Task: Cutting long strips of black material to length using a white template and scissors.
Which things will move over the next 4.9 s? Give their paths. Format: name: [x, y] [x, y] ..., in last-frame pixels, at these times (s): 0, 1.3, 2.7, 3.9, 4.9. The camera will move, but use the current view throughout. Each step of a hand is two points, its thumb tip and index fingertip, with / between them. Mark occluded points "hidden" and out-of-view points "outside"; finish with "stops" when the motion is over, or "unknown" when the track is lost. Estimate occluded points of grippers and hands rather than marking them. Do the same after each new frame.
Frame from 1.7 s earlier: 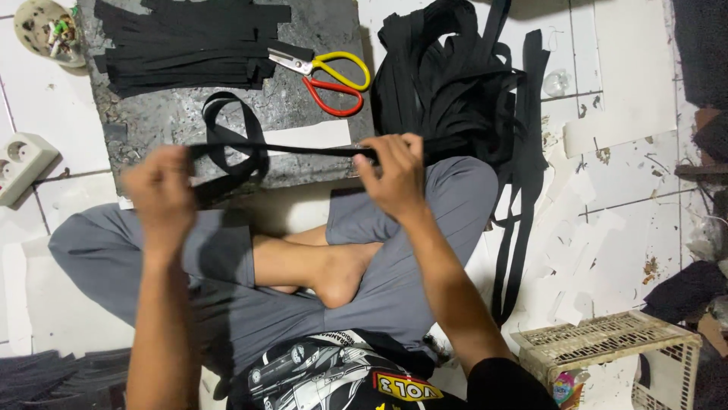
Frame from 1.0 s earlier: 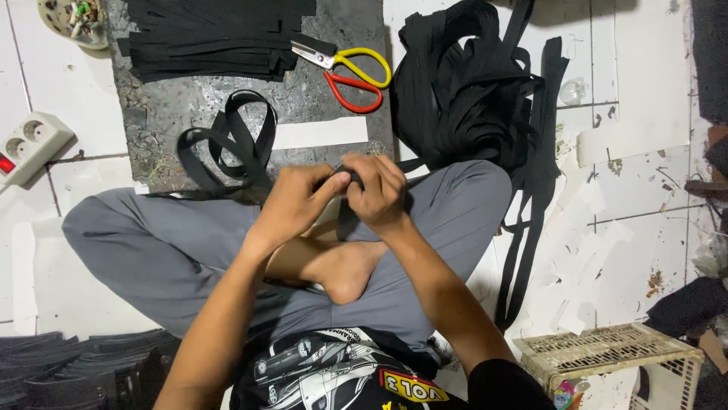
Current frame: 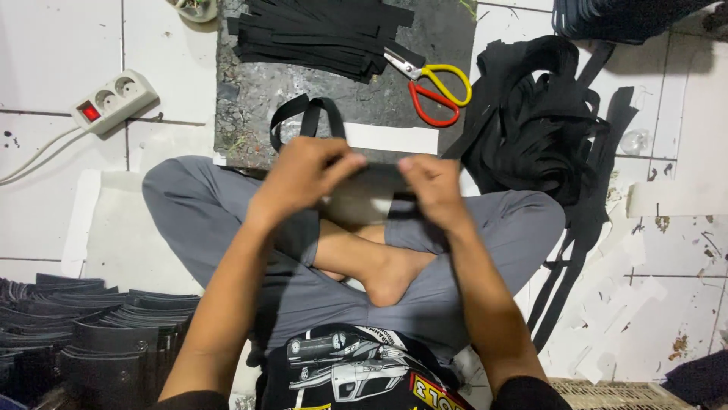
long black strip: [384, 171] [380, 177] [445, 154] [414, 144] [414, 142]
left hand: [361, 160]/[349, 163] [342, 125]/[328, 129] [395, 140]/[381, 140] [401, 183]/[395, 138] [402, 190]/[399, 141]
right hand: [403, 164]/[409, 181] [413, 153]/[430, 166] [562, 144]/[582, 137] [424, 174]/[430, 149] [425, 168]/[429, 145]

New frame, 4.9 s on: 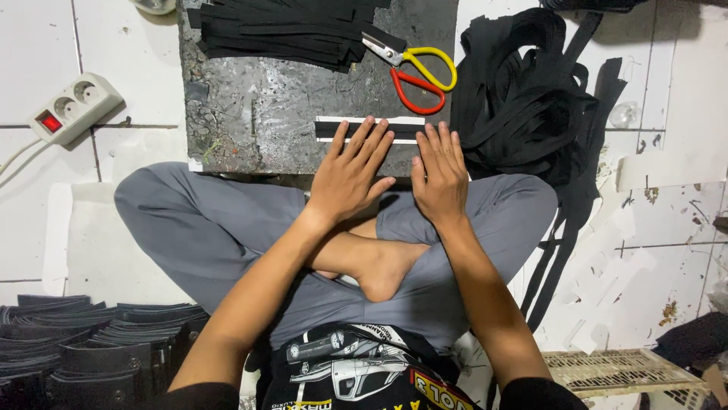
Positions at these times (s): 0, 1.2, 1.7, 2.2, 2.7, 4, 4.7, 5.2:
scissors with red and yellow handles: [405, 65] [405, 65] [405, 65] [400, 66] [454, 170] [424, 195] [352, 195] [350, 185]
long black strip: [405, 131] [416, 133] [417, 133] [418, 135] [425, 133] [419, 133] [384, 114] [384, 117]
left hand: [395, 181]/[389, 131] [411, 179]/[407, 129] [412, 177]/[407, 128] [412, 178]/[407, 129] [411, 177]/[407, 127] [406, 171]/[406, 123] [326, 127]/[321, 132] [322, 129]/[320, 133]
right hand: [417, 158]/[420, 133] [427, 154]/[428, 132] [427, 153]/[427, 132] [415, 82]/[410, 44] [438, 163]/[433, 169] [409, 190]/[408, 201] [335, 195]/[333, 199] [333, 185]/[329, 187]

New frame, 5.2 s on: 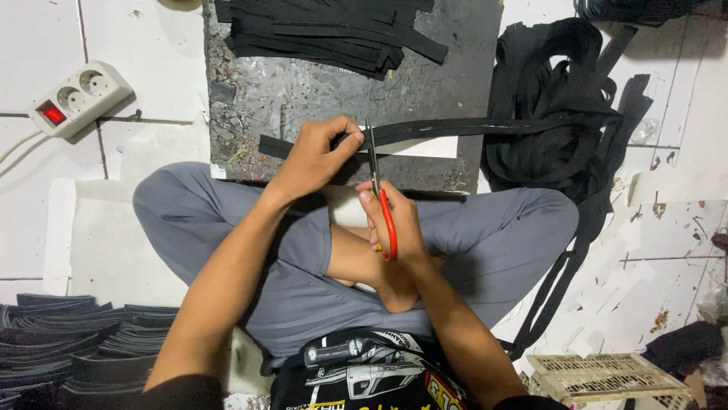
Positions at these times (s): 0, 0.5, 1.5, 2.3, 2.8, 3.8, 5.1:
scissors with red and yellow handles: [380, 194] [376, 190] [404, 182] [424, 65] [433, 65] stops
long black strip: [427, 129] [425, 126] [427, 122] [416, 126] [430, 129] [444, 140] [453, 145]
short black strip piece: hidden hidden [351, 84] [330, 59] [330, 59] [330, 59] hidden
left hand: [360, 137]/[355, 139] [357, 137]/[352, 139] [355, 84]/[343, 83] [373, 159]/[377, 128] [366, 163]/[372, 137] [426, 176]/[428, 135] [428, 183]/[434, 142]
right hand: [365, 193]/[359, 194] [364, 186]/[359, 198] [385, 186]/[382, 182] [433, 88]/[426, 49] [422, 171]/[437, 135] [434, 170]/[444, 141] [452, 168]/[466, 141]

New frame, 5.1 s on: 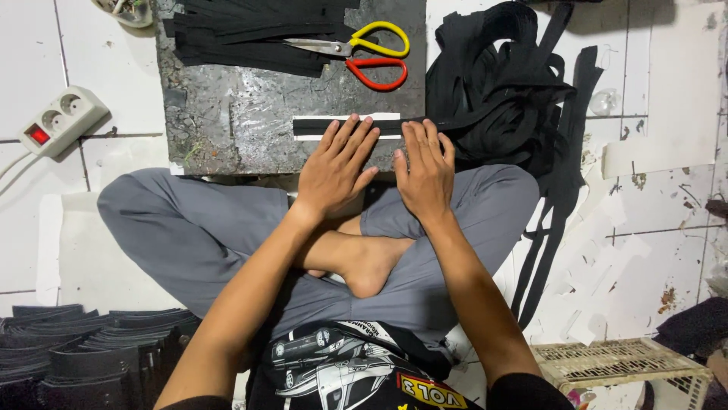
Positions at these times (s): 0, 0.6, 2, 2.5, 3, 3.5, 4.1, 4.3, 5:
scissors with red and yellow handles: [353, 52] [353, 52] [353, 52] [350, 49] [387, 97] [405, 194] [401, 185] [398, 185] [314, 176]
long black strip: [389, 128] [390, 127] [394, 130] [395, 130] [382, 130] [402, 125] [403, 124] [398, 121] [347, 113]
left hand: [377, 169]/[375, 128] [378, 167]/[373, 124] [389, 162]/[390, 125] [387, 163]/[389, 124] [385, 159]/[389, 122] [382, 156]/[387, 120] [381, 156]/[387, 121] [376, 143]/[373, 99] [284, 121]/[284, 121]
right hand: [399, 152]/[407, 124] [399, 151]/[407, 124] [398, 153]/[406, 126] [377, 64]/[366, 38] [406, 120]/[398, 78] [389, 195]/[391, 201] [385, 182]/[395, 198] [380, 185]/[384, 193] [298, 181]/[301, 185]

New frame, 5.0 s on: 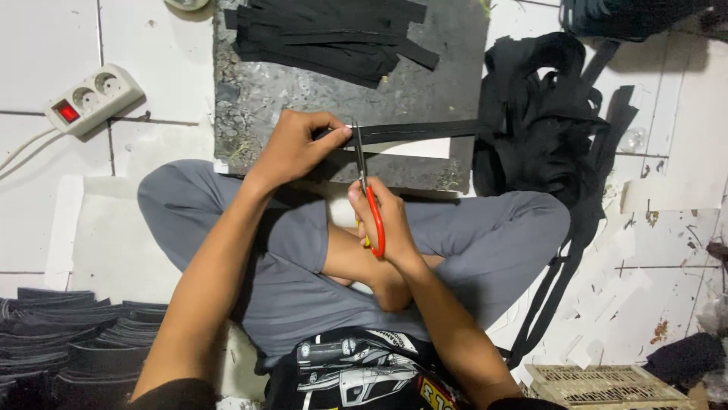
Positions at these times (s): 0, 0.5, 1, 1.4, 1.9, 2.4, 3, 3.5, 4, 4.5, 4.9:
scissors with red and yellow handles: [366, 189] [361, 184] [361, 184] [362, 185] [381, 185] [406, 154] [414, 69] stops
long black strip: [409, 131] [400, 128] [400, 128] [414, 126] [414, 126] [414, 126] [397, 130] [420, 132] [429, 137] [431, 142] [424, 141]
short black strip piece: hidden hidden hidden [321, 139] [292, 109] [358, 77] [343, 80] stops
left hand: [345, 132]/[342, 131] [340, 135]/[338, 133] [339, 135]/[337, 136] [339, 133]/[335, 133] [312, 95]/[311, 95] [365, 59]/[367, 36] [354, 135]/[354, 122] [384, 181]/[389, 146] [387, 183]/[395, 149] stops
right hand: [351, 192]/[351, 196] [344, 182]/[345, 189] [345, 183]/[347, 190] [346, 184]/[348, 191] [362, 189]/[364, 186] [395, 157]/[415, 136] [431, 112]/[428, 92] [425, 173]/[431, 146] [456, 168]/[464, 142] [460, 168]/[470, 144] [445, 171]/[457, 143]

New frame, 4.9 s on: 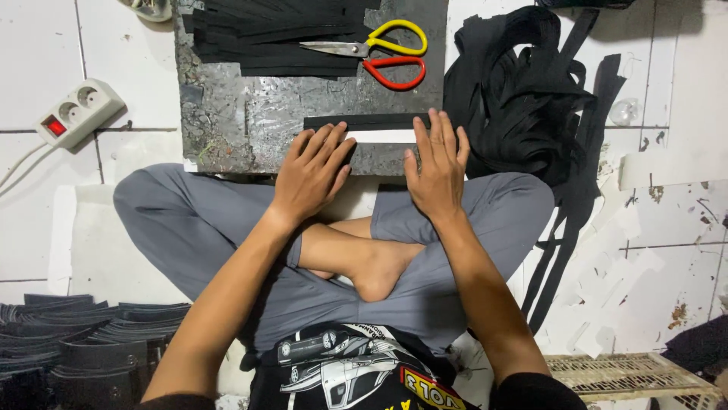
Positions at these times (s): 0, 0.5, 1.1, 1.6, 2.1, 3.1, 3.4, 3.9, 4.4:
long black strip: [381, 121] [384, 128] [383, 125] [384, 126] [382, 128] [382, 128] [382, 127] [382, 128] [397, 128]
left hand: [345, 167]/[350, 136] [345, 166]/[349, 135] [344, 165]/[348, 139] [344, 164]/[348, 138] [343, 163]/[350, 138] [343, 163]/[350, 139] [343, 164]/[350, 139] [345, 163]/[350, 138] [390, 162]/[391, 125]
right hand: [409, 151]/[417, 120] [409, 151]/[417, 125] [406, 154]/[410, 126] [409, 151]/[413, 126] [406, 151]/[413, 124] [398, 154]/[403, 128] stops

